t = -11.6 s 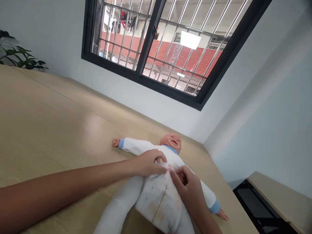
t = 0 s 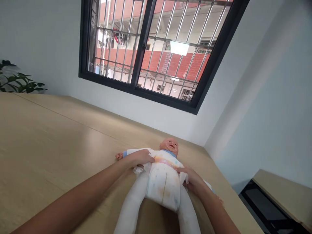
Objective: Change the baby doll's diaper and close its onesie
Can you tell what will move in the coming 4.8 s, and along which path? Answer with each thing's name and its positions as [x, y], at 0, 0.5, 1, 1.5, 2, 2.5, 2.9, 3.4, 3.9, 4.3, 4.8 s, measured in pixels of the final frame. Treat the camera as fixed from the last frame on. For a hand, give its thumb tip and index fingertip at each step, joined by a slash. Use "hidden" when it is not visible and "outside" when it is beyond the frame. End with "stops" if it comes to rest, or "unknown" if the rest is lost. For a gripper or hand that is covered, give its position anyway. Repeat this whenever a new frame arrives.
white printed diaper: [163, 183] [162, 185] [160, 186] stops
right hand: [173, 170]/[177, 174] [180, 170]/[182, 173] [192, 195]/[188, 190] [188, 184]/[193, 188] [190, 196]/[188, 192] [186, 201]/[190, 196] [186, 203]/[189, 200] [184, 199]/[185, 194] [187, 194]/[183, 191] [183, 192]/[181, 194] [188, 204]/[186, 198]

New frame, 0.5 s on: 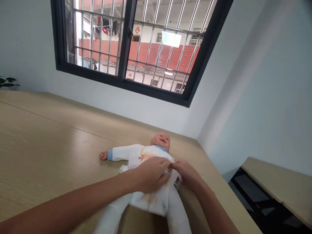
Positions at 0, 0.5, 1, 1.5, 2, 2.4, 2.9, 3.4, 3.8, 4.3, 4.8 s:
left hand: [171, 175]/[170, 173] [172, 185]/[175, 175] [172, 185]/[176, 173] [168, 183]/[177, 178] [167, 185]/[180, 181] [166, 185]/[177, 176] [167, 186]/[178, 180] [167, 186]/[179, 181] [168, 186]/[179, 180] [167, 186]/[177, 185] [168, 184]/[179, 183]
right hand: [171, 165]/[174, 167] [185, 190]/[181, 185] [180, 179]/[186, 182] [182, 190]/[181, 187] [179, 196]/[182, 191] [178, 198]/[182, 195] [176, 195]/[178, 189] [178, 189]/[175, 187] [175, 188]/[172, 190] [180, 200]/[178, 193] [180, 199]/[181, 197]

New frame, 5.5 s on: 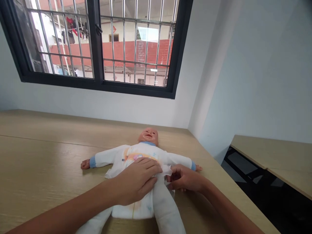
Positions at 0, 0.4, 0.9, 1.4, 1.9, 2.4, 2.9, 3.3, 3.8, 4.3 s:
white printed diaper: [136, 185] [136, 186] [138, 180] [138, 184] [136, 188] [138, 188] [139, 185] [139, 186] [139, 185] [142, 188]
left hand: [155, 178]/[166, 177] [154, 177]/[167, 175] [156, 180]/[166, 178] [156, 178]/[161, 180] [156, 178]/[162, 180] [156, 178]/[161, 181] [157, 180]/[161, 181] [156, 182]/[160, 182] [157, 180]/[162, 181] [155, 210]/[167, 193]
right hand: [169, 190]/[171, 183] [169, 186]/[167, 179] [166, 187]/[169, 191] [171, 188]/[169, 186] [172, 185]/[170, 187] [182, 181]/[183, 180] [183, 168]/[186, 173] [174, 185]/[178, 182] [174, 184]/[180, 186] [175, 177]/[177, 176]

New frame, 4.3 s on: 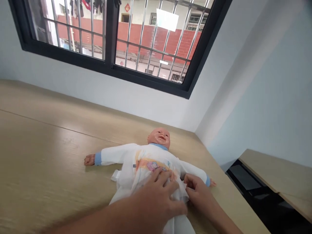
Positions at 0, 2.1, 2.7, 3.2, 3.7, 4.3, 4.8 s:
white printed diaper: [150, 197] [154, 193] [153, 190] [150, 192] [150, 190] [154, 199] [153, 198]
left hand: [170, 232]/[183, 213] [174, 194]/[177, 177] [173, 196]/[179, 154] [168, 174]/[173, 165] [158, 170]/[162, 168] [158, 182]/[157, 175] [128, 189]/[128, 179]
right hand: [187, 189]/[188, 188] [186, 176]/[187, 171] [174, 171]/[176, 165] [182, 170]/[180, 163] [178, 174]/[178, 176] [180, 188]/[179, 187] [182, 195]/[179, 193]

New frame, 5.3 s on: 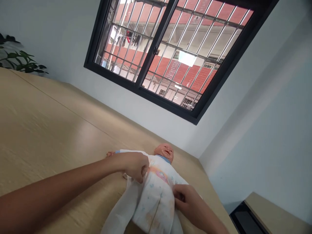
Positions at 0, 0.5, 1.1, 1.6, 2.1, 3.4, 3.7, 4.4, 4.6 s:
left hand: [138, 178]/[141, 175] [147, 172]/[141, 167] [151, 168]/[148, 167] unknown
right hand: [175, 199]/[179, 204] [152, 182]/[148, 176] [154, 178]/[150, 180] [153, 177]/[150, 180] [150, 182]/[146, 172] [150, 181]/[146, 173] stops

